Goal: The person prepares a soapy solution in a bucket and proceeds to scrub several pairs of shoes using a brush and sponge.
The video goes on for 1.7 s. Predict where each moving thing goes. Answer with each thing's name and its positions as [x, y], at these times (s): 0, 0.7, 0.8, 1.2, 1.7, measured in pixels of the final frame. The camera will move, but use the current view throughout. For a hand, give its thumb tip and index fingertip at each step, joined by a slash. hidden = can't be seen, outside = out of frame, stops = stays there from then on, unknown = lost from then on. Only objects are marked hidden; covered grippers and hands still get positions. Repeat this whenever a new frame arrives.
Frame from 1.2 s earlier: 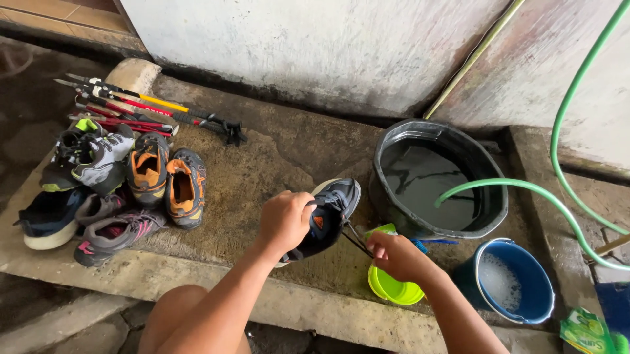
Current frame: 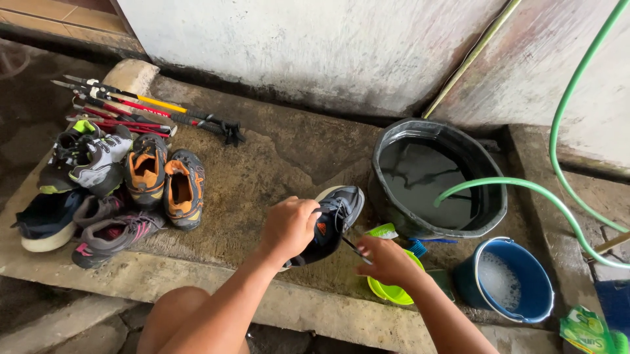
navy and grey sneaker with white sole: [323, 225] [318, 218] [318, 220] [332, 254] [334, 253]
dark shoelace: [349, 244] [338, 262] [335, 268] [354, 242] [357, 236]
left hand: [315, 216]/[316, 211] [311, 208]/[314, 209] [312, 209]/[317, 214] [329, 236]/[332, 244] [332, 236]/[331, 241]
right hand: [357, 269]/[358, 251] [359, 292]/[359, 289] [356, 268]/[351, 267] [361, 246]/[355, 229] [372, 241]/[370, 227]

